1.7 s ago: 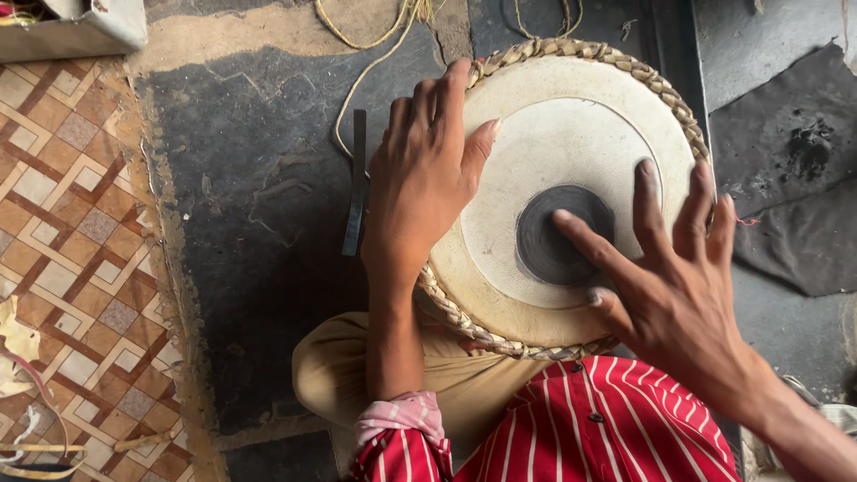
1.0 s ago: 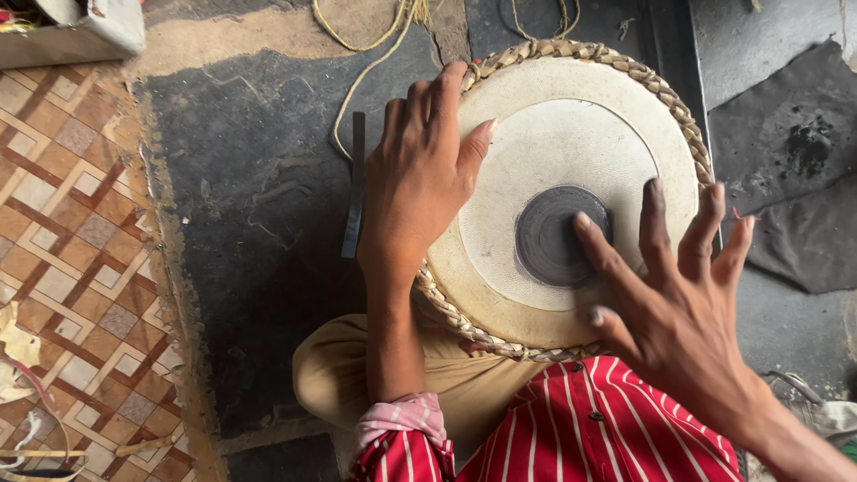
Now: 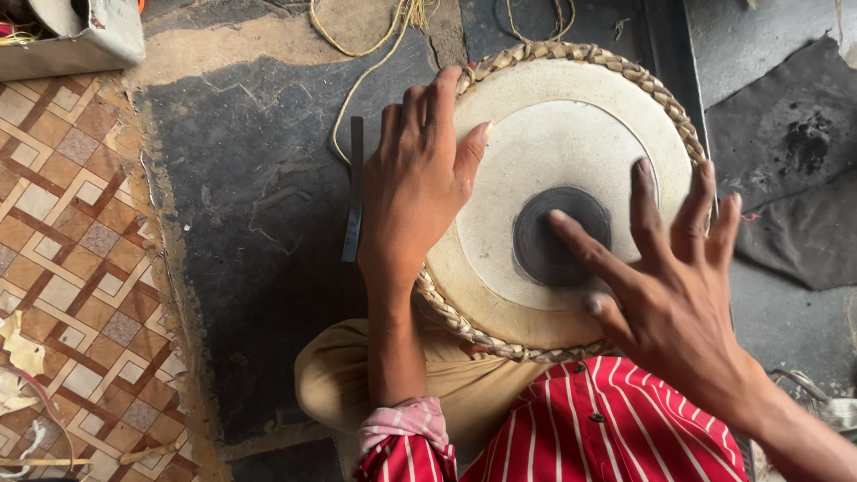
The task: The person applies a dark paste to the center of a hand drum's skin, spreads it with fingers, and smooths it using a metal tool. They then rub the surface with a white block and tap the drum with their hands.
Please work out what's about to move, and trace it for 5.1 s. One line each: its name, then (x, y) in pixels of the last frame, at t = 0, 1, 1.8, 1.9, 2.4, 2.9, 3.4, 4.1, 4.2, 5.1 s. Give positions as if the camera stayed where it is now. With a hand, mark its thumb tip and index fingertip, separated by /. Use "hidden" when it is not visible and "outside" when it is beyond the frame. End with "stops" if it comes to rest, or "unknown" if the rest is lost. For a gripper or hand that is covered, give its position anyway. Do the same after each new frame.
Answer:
left hand: (487, 129)/(452, 68) (486, 128)/(451, 69) (480, 128)/(447, 69) (482, 126)/(448, 66) (482, 125)/(449, 64) (488, 121)/(455, 61) (488, 120)/(455, 62) (449, 97)/(452, 62) (449, 100)/(452, 68) (441, 108)/(445, 76)
right hand: (578, 311)/(563, 233) (570, 324)/(563, 238) (570, 323)/(561, 238) (565, 321)/(552, 238) (575, 302)/(574, 217) (571, 307)/(570, 225) (559, 208)/(569, 120) (529, 164)/(539, 65) (479, 248)/(474, 142) (451, 336)/(417, 243)

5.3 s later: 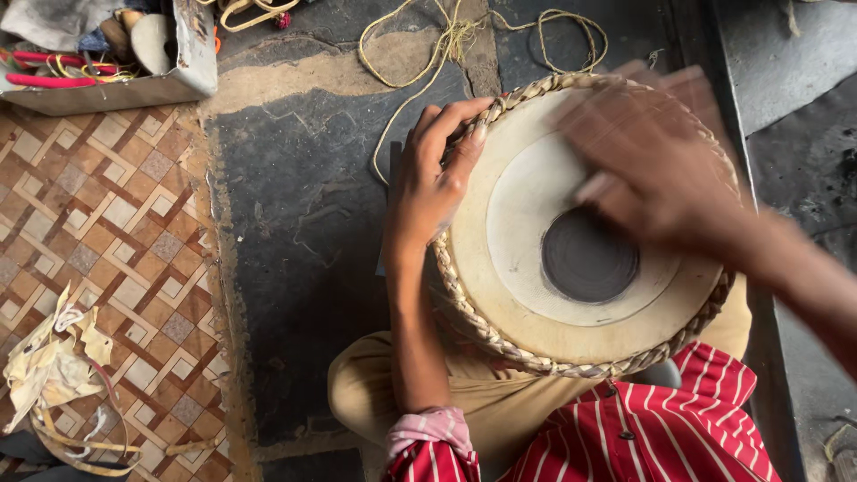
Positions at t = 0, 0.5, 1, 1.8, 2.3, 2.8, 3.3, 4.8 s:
hand drum with braided rim and black center: (587, 224) (564, 221) (536, 220) (520, 235) (524, 234) (520, 236) (517, 234) (555, 213)
left hand: (481, 132)/(484, 102) (589, 259)/(554, 178) (576, 324)/(532, 242) (642, 335)/(553, 265) (622, 323)/(551, 257) (521, 301)/(517, 229) (570, 329)/(580, 205) (512, 302)/(505, 209)
right hand: (587, 198)/(569, 118) (752, 156)/(674, 136) (707, 146)/(647, 143) (694, 169)/(632, 156) (706, 172)/(635, 156) (665, 187)/(641, 152) (659, 180)/(633, 162) (690, 147)/(694, 103)

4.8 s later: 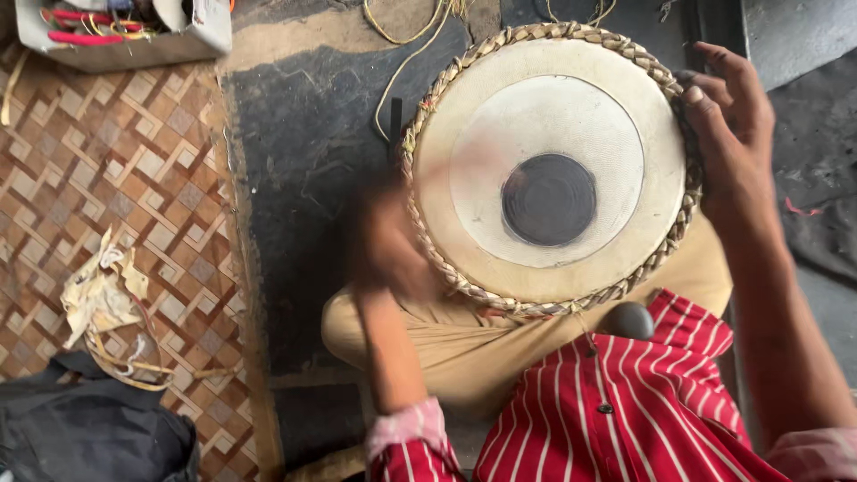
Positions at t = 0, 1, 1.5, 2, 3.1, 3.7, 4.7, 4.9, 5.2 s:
hand drum with braided rim and black center: (550, 169) (572, 168) (573, 172) (577, 166) (579, 164) (570, 173) (567, 170) (574, 168) (575, 167)
smooth dark polishing stone: (628, 321) (628, 321) (628, 321) (628, 321) (628, 321) hidden (612, 228) (591, 177) (589, 199)
left hand: (485, 243)/(484, 154) (464, 67)/(472, 40) (473, 65)/(482, 42) (472, 55)/(477, 44) (467, 63)/(468, 52) (458, 72)/(457, 62) (486, 73)/(467, 47) (498, 80)/(472, 47) (500, 75)/(476, 46)
right hand: (688, 98)/(699, 51) (443, 256)/(425, 152) (536, 110)/(547, 22) unknown

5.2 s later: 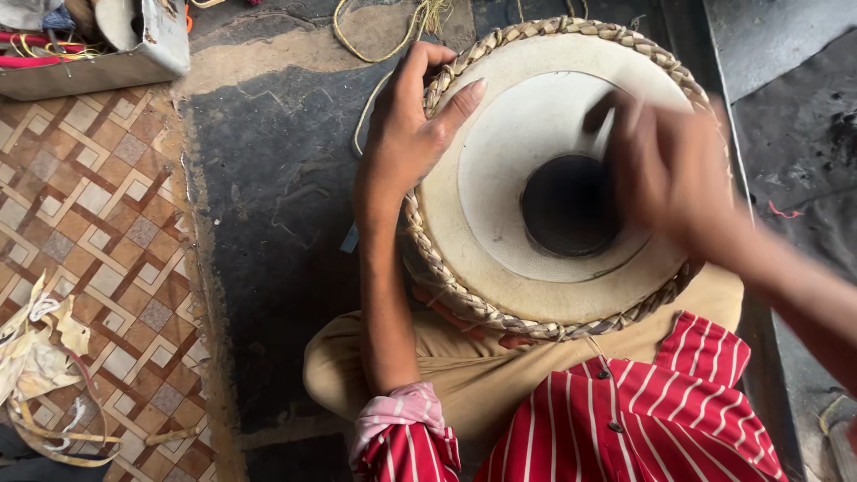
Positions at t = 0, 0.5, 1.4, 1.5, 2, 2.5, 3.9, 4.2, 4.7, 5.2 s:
smooth dark polishing stone: (588, 206) (586, 240) (610, 153) (624, 101) (611, 213) hidden (595, 89) (587, 107) (575, 135) (572, 252)
left hand: (480, 85)/(453, 58) (475, 81)/(451, 62) (479, 80)/(455, 65) (480, 79)/(455, 62) (482, 70)/(459, 59) (478, 71)/(458, 64) (462, 72)/(450, 66) (461, 72)/(452, 64) (465, 70)/(459, 67) (469, 72)/(459, 70)
right hand: (610, 95)/(583, 126) (630, 140)/(637, 110) (600, 148)/(600, 121) (647, 50)/(630, 42) (616, 152)/(614, 127) (601, 179)/(598, 149) (544, 135)/(563, 108) (520, 110)/(574, 52) (527, 140)/(539, 112) (558, 226)/(567, 188)

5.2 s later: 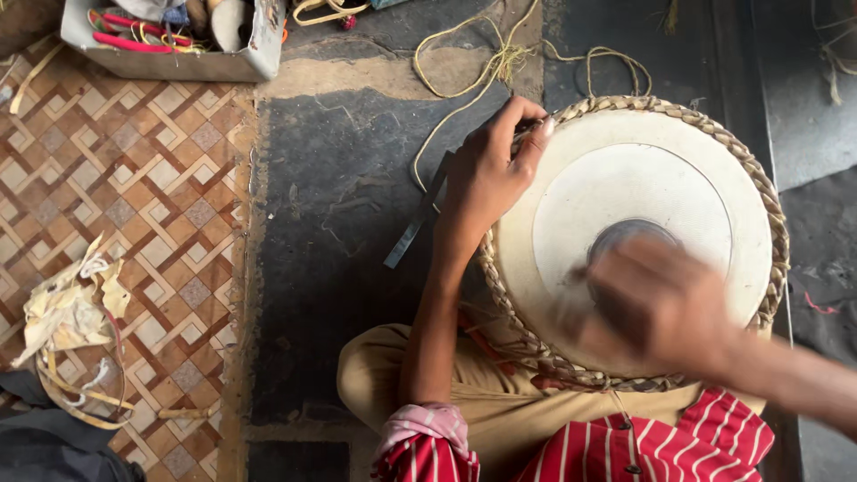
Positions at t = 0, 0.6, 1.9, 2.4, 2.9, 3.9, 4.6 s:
hand drum with braided rim and black center: (632, 244) (630, 249) (601, 233) (601, 233) (601, 233) (601, 233) (591, 249)
smooth dark polishing stone: (616, 305) (664, 165) hidden hidden (671, 329) (580, 271) (648, 199)
pliers with pink-red handles: (139, 33) (139, 33) (139, 33) (140, 39) (149, 28) outside outside
left hand: (548, 124)/(536, 119) (539, 140)/(529, 126) (171, 41)/(149, 49) (157, 50)/(135, 53) (175, 36)/(145, 23) outside (492, 154)/(504, 118)
right hand: (604, 279)/(618, 244) (613, 201)/(639, 177) unknown

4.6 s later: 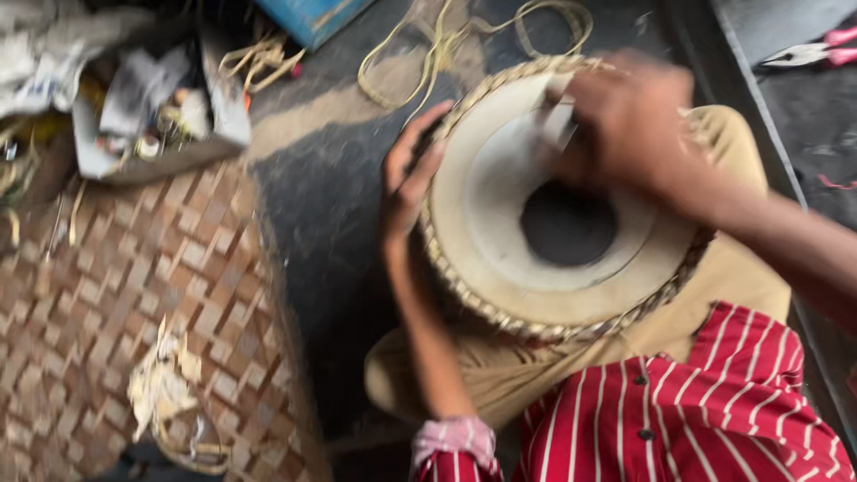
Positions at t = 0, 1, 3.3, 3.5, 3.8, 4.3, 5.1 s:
hand drum with braided rim and black center: (565, 201) (561, 187) (575, 187) (576, 196) (569, 197) (543, 198) (538, 199)
smooth dark polishing stone: (578, 145) (571, 234) hidden (596, 91) (580, 127) (555, 184) (559, 184)
left hand: (439, 146)/(444, 107) (427, 137)/(421, 103) (431, 158)/(412, 165) (424, 189)/(411, 199) (421, 209)/(411, 216) (421, 268)/(415, 278) (466, 309)/(451, 322)
right hand: (511, 136)/(531, 96) (542, 234)/(530, 189) (566, 143)/(561, 132) (560, 158)/(570, 136) (555, 136)/(579, 97) (537, 186)/(553, 155) (536, 161)/(552, 132)

